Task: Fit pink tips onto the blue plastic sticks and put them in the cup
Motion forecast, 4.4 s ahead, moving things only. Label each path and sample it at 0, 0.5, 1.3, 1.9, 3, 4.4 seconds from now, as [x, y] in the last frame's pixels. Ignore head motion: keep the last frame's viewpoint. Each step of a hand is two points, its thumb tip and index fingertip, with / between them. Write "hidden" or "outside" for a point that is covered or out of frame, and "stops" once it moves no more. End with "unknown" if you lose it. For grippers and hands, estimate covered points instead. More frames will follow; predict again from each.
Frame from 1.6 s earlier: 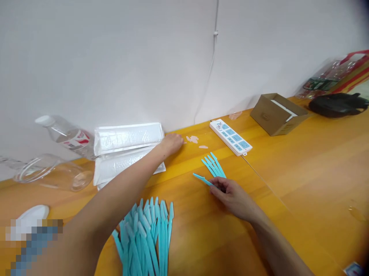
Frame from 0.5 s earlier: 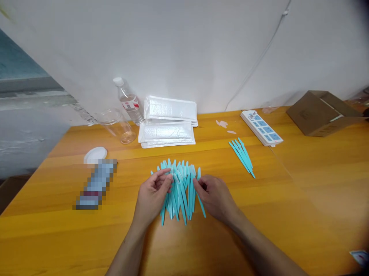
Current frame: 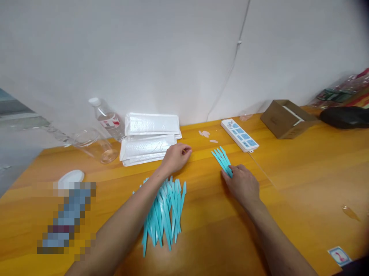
blue plastic stick: hidden [224, 163] [184, 186] [174, 198] hidden hidden
blue plastic stick: hidden hidden [213, 171] [213, 171] [216, 168] [178, 207]
pale pink tip: [214, 141] [214, 140] [151, 186] [165, 194] hidden hidden
pale pink tip: hidden hidden hidden hidden [202, 132] [172, 201]
left hand: [191, 151]/[192, 151] [215, 140]/[212, 143] [145, 190]/[149, 183] [159, 192]/[162, 190] [200, 133]/[202, 134] [168, 199]/[170, 200]
right hand: [225, 172]/[228, 171] [231, 169]/[230, 173] [186, 187]/[183, 192] [177, 201]/[179, 215] [218, 171]/[218, 174] [179, 211]/[183, 215]

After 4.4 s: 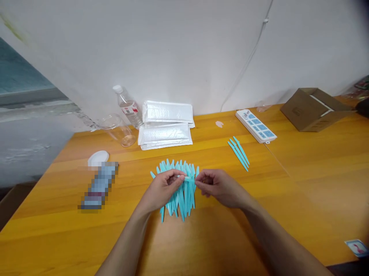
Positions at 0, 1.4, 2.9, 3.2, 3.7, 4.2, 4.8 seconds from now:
blue plastic stick: [238, 156] [225, 156] [189, 171] [190, 172] [187, 183] [189, 190] [189, 190]
blue plastic stick: [240, 153] [240, 153] [240, 153] [240, 153] [240, 153] [237, 148] [231, 150]
pale pink tip: hidden [212, 134] [177, 170] [178, 171] hidden hidden hidden
left hand: [184, 175]/[184, 177] [212, 133]/[210, 135] [174, 173]/[177, 169] [175, 174]/[178, 170] [173, 167]/[170, 159] [212, 125]/[214, 125] [214, 130]/[212, 133]
right hand: [193, 185]/[197, 190] [230, 159]/[230, 162] [197, 169]/[204, 180] [196, 171]/[204, 182] [184, 179]/[192, 192] [237, 152]/[239, 155] [237, 153]/[235, 158]

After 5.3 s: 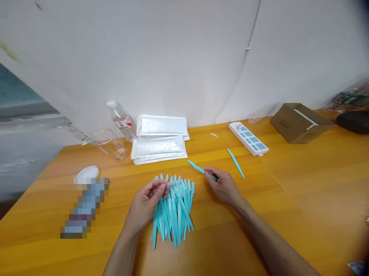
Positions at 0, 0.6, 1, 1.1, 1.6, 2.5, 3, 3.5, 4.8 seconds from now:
clear plastic cup: [111, 145] [111, 145] [111, 145] [111, 145] [111, 145] [111, 145] [111, 145] [106, 146] [209, 195]
blue plastic stick: [202, 171] [180, 188] [180, 188] [180, 190] hidden hidden hidden hidden hidden
blue plastic stick: [236, 163] [236, 163] [236, 163] [236, 163] [236, 163] [210, 172] [176, 217] hidden hidden
pale pink tip: [214, 135] [214, 135] [214, 135] [214, 135] [214, 135] [187, 165] [166, 200] hidden hidden
left hand: [166, 185]/[168, 184] [165, 189]/[168, 188] [164, 190]/[166, 189] [168, 189]/[170, 189] [178, 170]/[178, 166] [186, 163]/[187, 168] [165, 194]/[166, 191] [115, 143]/[75, 134] [176, 207]/[176, 202]
right hand: [205, 172]/[202, 174] [194, 194]/[184, 186] [195, 194]/[185, 187] [192, 196]/[183, 189] [231, 167]/[235, 166] [224, 172]/[220, 176] [178, 223]/[180, 223] [184, 200]/[187, 201] [211, 221]/[231, 174]

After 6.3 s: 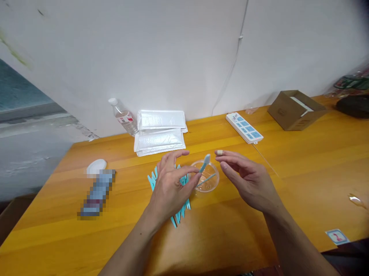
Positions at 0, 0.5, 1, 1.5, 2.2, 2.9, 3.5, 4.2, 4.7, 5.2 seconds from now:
clear plastic cup: [204, 177] [202, 176] [207, 178] [207, 180] [207, 180] [202, 182] [204, 187] [200, 183] [200, 178] [199, 177]
blue plastic stick: [202, 169] [199, 180] hidden hidden hidden hidden hidden hidden hidden hidden
blue plastic stick: hidden [154, 194] [159, 208] [147, 176] [182, 176] [199, 177] [200, 185] [197, 181] [198, 177] [196, 175]
blue plastic stick: hidden hidden hidden hidden hidden hidden hidden hidden [154, 195] [161, 165]
left hand: [199, 173]/[203, 172] [150, 184]/[146, 194] [159, 187]/[154, 196] [132, 173]/[127, 170] [187, 177]/[189, 173] [198, 191]/[185, 188] [201, 180]/[195, 176] [202, 169]/[195, 173] [153, 187]/[148, 195] [160, 171]/[158, 173]
right hand: [221, 166]/[214, 160] [198, 192]/[206, 158] [198, 191]/[208, 163] [203, 203]/[210, 164] [196, 187]/[195, 179] [199, 202]/[203, 158] [196, 201]/[198, 169] [196, 200]/[196, 166] [199, 193]/[200, 159] [198, 196]/[196, 162]

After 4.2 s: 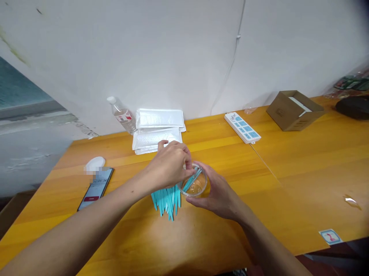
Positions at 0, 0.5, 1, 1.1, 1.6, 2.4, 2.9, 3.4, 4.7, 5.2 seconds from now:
clear plastic cup: [194, 181] [195, 177] [194, 175] [196, 176] [195, 174] [197, 172] [204, 169] [198, 173] stops
blue plastic stick: hidden [151, 193] [155, 163] [183, 159] [192, 178] hidden hidden hidden hidden hidden
blue plastic stick: hidden hidden hidden hidden hidden [153, 192] [158, 146] [193, 170] hidden hidden
blue plastic stick: hidden hidden hidden hidden hidden [156, 193] [165, 144] [199, 169] hidden hidden
left hand: [196, 168]/[189, 172] [150, 185]/[145, 193] [154, 168]/[153, 171] [177, 167]/[178, 165] [186, 166]/[181, 169] [156, 184]/[149, 194] [164, 144]/[165, 150] [179, 159]/[176, 158] [157, 168]/[154, 175] [158, 179]/[155, 186]
right hand: [190, 198]/[190, 165] [193, 192]/[195, 158] [192, 194]/[192, 161] [192, 192]/[192, 160] [192, 192]/[191, 163] [191, 186]/[197, 162] [198, 184]/[203, 157] [194, 188]/[197, 161] stops

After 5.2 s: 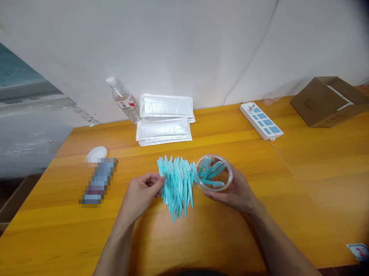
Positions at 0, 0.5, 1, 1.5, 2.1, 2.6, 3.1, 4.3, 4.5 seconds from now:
blue plastic stick: hidden hidden [166, 186] [205, 172] hidden hidden hidden hidden hidden
blue plastic stick: hidden hidden hidden hidden hidden hidden hidden [155, 164] [203, 162]
left hand: [166, 176]/[162, 183] [183, 160]/[177, 155] [168, 180]/[164, 188] [208, 177]/[209, 161] [161, 175]/[158, 183] [196, 170]/[199, 160] [158, 176]/[156, 180] [159, 168]/[157, 169] [201, 175]/[205, 171]

